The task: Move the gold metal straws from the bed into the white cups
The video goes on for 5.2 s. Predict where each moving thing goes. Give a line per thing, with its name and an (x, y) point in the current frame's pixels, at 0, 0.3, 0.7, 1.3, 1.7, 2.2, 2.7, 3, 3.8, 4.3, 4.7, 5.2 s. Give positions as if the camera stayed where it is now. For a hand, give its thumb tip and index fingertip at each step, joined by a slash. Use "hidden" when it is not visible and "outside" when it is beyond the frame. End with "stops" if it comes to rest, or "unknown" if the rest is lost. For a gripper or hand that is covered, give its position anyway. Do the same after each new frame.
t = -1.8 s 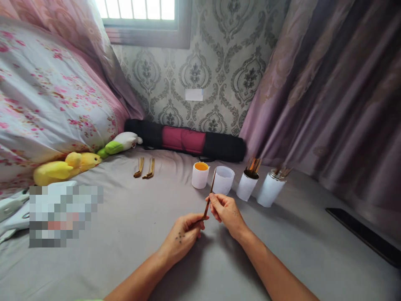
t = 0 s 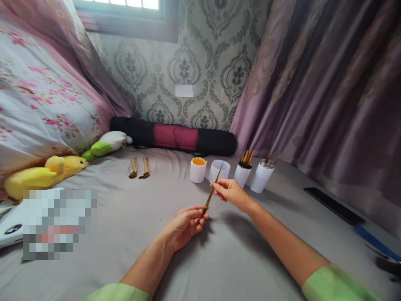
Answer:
gold metal straw: (212, 189) (211, 193) (212, 188) (217, 184) (230, 166) (235, 151) (227, 154) (223, 158) (220, 163) stops
left hand: (204, 213)/(206, 208) (204, 213)/(206, 208) (203, 213)/(204, 208) (200, 208)/(203, 205) (196, 204)/(199, 202) (192, 199)/(195, 199) stops
right hand: (213, 184)/(211, 188) (219, 170)/(216, 174) (221, 160)/(220, 166) (226, 158)/(225, 164) (242, 141)/(240, 147) (247, 127)/(244, 135) (233, 135)/(231, 140) (227, 141)/(226, 146) (222, 148)/(221, 153) (221, 149)/(220, 153) stops

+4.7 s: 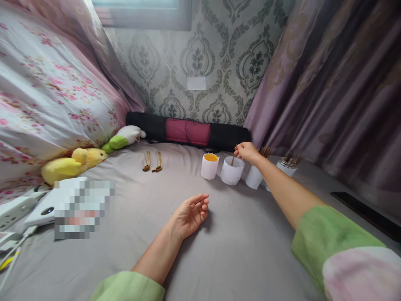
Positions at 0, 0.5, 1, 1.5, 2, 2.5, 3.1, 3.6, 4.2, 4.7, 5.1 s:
left hand: (204, 196)/(207, 196) (203, 196)/(207, 196) (204, 196)/(207, 196) (203, 196)/(207, 196) (203, 196)/(207, 196) (204, 196)/(207, 196) (189, 180)/(189, 179) (156, 169)/(157, 169) (158, 166)/(160, 166) (160, 166)/(160, 166) (161, 167)/(160, 167)
right hand: (235, 146)/(234, 150) (235, 148)/(234, 151) (240, 149)/(238, 151) (242, 156)/(240, 163) (228, 175)/(227, 182) (223, 185)/(220, 192) stops

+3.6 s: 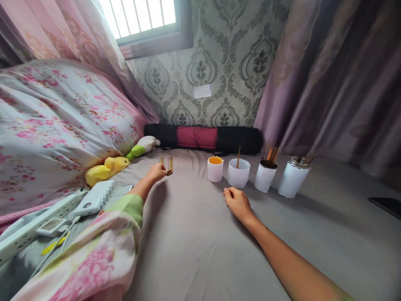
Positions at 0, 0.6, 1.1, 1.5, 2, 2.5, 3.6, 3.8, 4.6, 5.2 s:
gold metal straw: hidden hidden hidden hidden hidden (171, 165) (178, 170) (182, 174) (197, 178) (208, 180)
left hand: (166, 173)/(167, 173) (167, 170)/(169, 170) (170, 170)/(171, 170) (171, 171)/(170, 171) (171, 172)/(170, 172) (173, 167)/(172, 168) (183, 176)/(183, 173) (187, 179)/(187, 176) (205, 198)/(206, 189) (211, 204)/(216, 197)

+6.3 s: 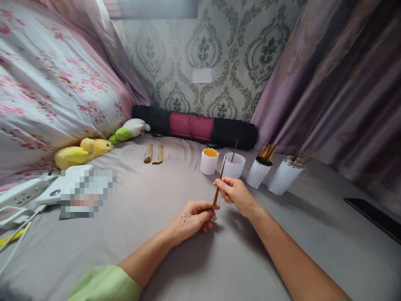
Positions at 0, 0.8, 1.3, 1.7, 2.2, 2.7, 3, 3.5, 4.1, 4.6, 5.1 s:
gold metal straw: (219, 183) (219, 188) (219, 186) (219, 183) (218, 184) (217, 186) (217, 184) (235, 165) (251, 146) (247, 148) (242, 151)
left hand: (214, 214)/(222, 208) (216, 212)/(223, 213) (215, 210)/(220, 211) (211, 210)/(216, 206) (207, 208)/(210, 201) (208, 210)/(209, 201) (207, 208)/(208, 201) (201, 197)/(204, 197) (198, 195)/(202, 195) stops
right hand: (218, 179)/(215, 186) (218, 181)/(214, 187) (218, 181)/(214, 186) (218, 180)/(213, 185) (219, 180)/(216, 183) (233, 159)/(230, 165) (235, 155)/(233, 161) (256, 136)/(253, 143) (279, 120)/(273, 126) (266, 120)/(263, 127) (248, 134)/(247, 138)

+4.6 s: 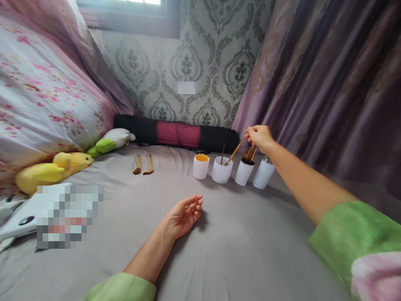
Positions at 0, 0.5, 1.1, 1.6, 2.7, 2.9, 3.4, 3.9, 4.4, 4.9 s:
gold metal straw: (235, 151) (230, 154) (226, 157) stops
right hand: (247, 127)/(245, 133) (233, 139)/(233, 143) (227, 144)/(227, 148) (228, 142)/(228, 146) (227, 146)/(227, 149) (232, 142)/(231, 146) (248, 144)/(246, 151) (247, 157)/(243, 166) (222, 172)/(221, 180) (214, 182)/(211, 189)

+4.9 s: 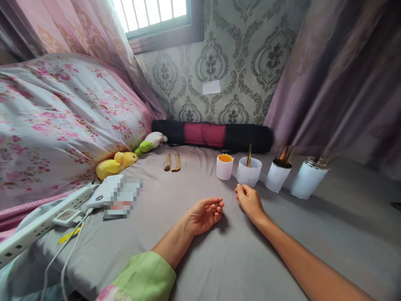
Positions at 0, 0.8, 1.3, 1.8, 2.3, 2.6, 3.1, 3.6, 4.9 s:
left hand: (219, 200)/(220, 201) (200, 176)/(199, 175) (181, 170)/(181, 170) stops

